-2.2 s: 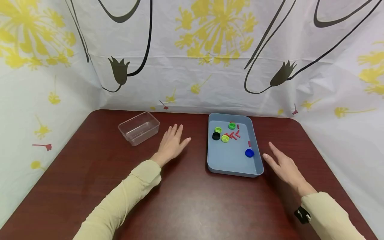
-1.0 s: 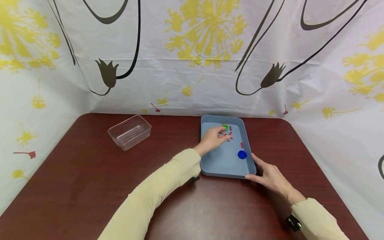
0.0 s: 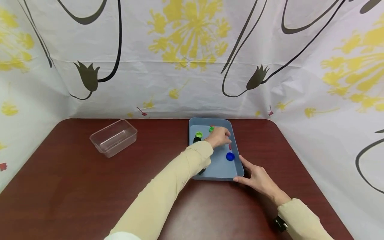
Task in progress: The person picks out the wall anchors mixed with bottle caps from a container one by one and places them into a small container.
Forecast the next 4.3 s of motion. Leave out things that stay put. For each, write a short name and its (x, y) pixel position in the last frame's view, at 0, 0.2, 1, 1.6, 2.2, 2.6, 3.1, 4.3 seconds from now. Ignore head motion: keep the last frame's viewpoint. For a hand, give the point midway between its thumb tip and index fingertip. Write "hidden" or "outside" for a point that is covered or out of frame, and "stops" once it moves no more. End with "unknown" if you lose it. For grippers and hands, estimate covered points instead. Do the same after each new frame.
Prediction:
red wall anchor: (230, 147) (230, 147) (231, 149) (229, 147) (210, 126) (152, 119) (115, 130) hidden
left hand: (234, 138) (235, 142) (233, 149) (232, 148) (213, 127) (157, 120) (120, 130) (144, 124)

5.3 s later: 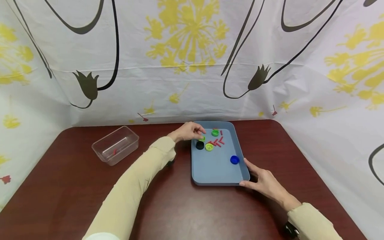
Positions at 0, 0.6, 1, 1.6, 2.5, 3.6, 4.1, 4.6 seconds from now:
red wall anchor: (210, 142) (210, 142) (210, 142) (209, 141) (210, 141) (209, 142) (209, 140) (209, 132)
left hand: (207, 136) (212, 140) (212, 141) (212, 143) (213, 144) (213, 143) (215, 140) (213, 133)

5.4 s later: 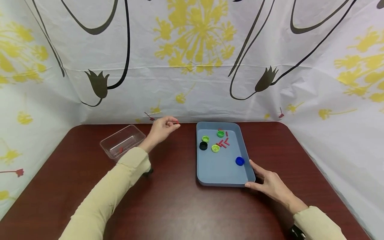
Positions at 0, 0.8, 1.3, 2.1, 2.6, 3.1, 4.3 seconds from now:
red wall anchor: (176, 123) (131, 136) (133, 141) (138, 149) stops
left hand: (182, 124) (134, 134) (169, 126) (225, 129) (225, 134) (225, 136) (223, 143)

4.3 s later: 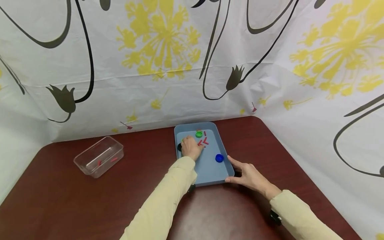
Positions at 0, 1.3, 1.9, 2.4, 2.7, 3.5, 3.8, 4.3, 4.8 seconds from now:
red wall anchor: hidden hidden hidden hidden hidden (204, 138) (203, 134) (173, 123) (106, 139)
left hand: (201, 143) (200, 144) (200, 144) (199, 144) (200, 145) (206, 140) (209, 135) (180, 124) (114, 137)

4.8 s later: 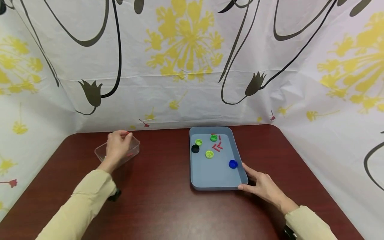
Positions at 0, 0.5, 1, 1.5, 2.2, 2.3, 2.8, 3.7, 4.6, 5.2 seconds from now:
red wall anchor: (126, 134) (123, 143) (119, 151) (116, 159) stops
red wall anchor: (214, 146) (214, 146) (214, 146) (214, 146) (214, 146) (214, 146) (214, 146) (214, 147) (213, 146) (204, 133)
left hand: (134, 133) (116, 144) (162, 132) (203, 134) (215, 141) (216, 142) (218, 144) (217, 148) (217, 148) (209, 133)

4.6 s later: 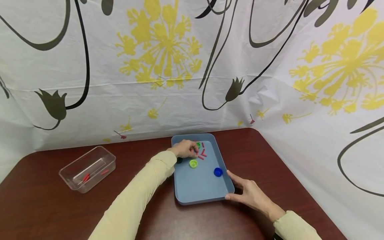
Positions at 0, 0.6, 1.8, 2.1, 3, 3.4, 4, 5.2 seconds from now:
red wall anchor: (197, 153) (187, 141) (97, 159) (98, 161) (100, 168) stops
left hand: (201, 155) (192, 140) (100, 157) (117, 146) (191, 143) (199, 140) (203, 148) (203, 155)

